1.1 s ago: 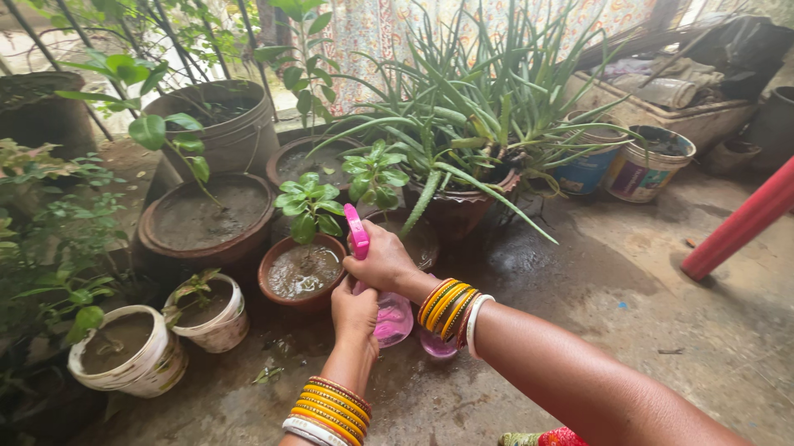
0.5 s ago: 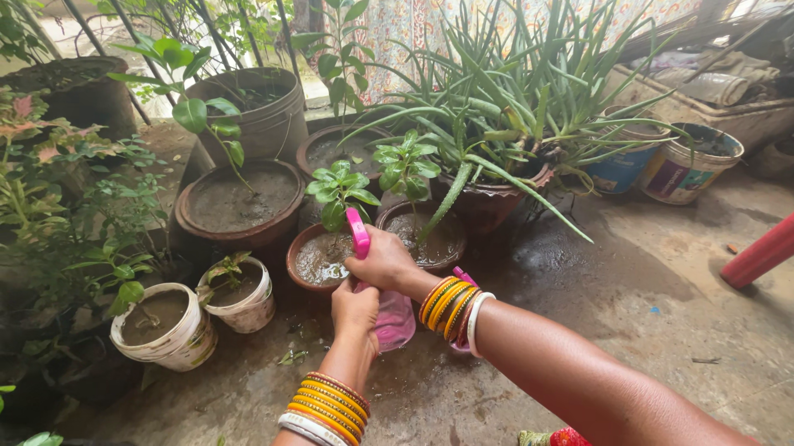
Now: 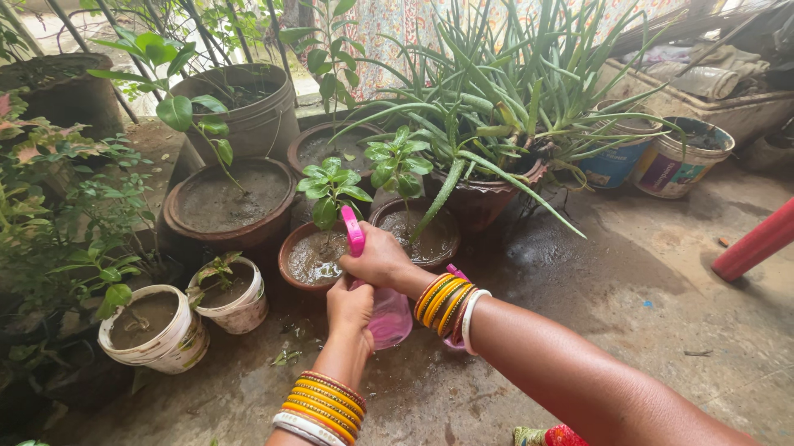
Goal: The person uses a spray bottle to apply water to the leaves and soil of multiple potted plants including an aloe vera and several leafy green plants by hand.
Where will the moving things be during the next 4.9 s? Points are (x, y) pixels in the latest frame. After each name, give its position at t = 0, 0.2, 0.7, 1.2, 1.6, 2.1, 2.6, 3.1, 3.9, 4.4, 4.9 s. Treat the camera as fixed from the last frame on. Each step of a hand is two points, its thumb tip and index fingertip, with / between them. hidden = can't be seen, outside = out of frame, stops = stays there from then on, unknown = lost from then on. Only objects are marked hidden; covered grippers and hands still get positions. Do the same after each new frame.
pink spray bottle: (378, 296) (378, 296) (378, 293) (378, 297) (380, 317) (379, 323) (404, 293) (449, 284) (425, 283) (400, 287) (375, 292)
left hand: (374, 277)/(371, 261) (374, 279)/(370, 261) (376, 280)/(372, 263) (374, 282)/(372, 266) (372, 299)/(373, 286) (370, 309)/(371, 297) (402, 279)/(400, 261) (452, 266)/(451, 253) (428, 265)/(425, 252) (399, 270)/(394, 251) (371, 276)/(367, 263)
right hand: (344, 260)/(354, 244) (343, 259)/(353, 244) (345, 256)/(356, 241) (345, 259)/(356, 244) (345, 278)/(355, 267) (344, 289)/(352, 287) (375, 251)/(384, 233) (423, 240)/(433, 227) (398, 238)/(409, 222) (368, 247)/(377, 228) (339, 255)/(348, 237)

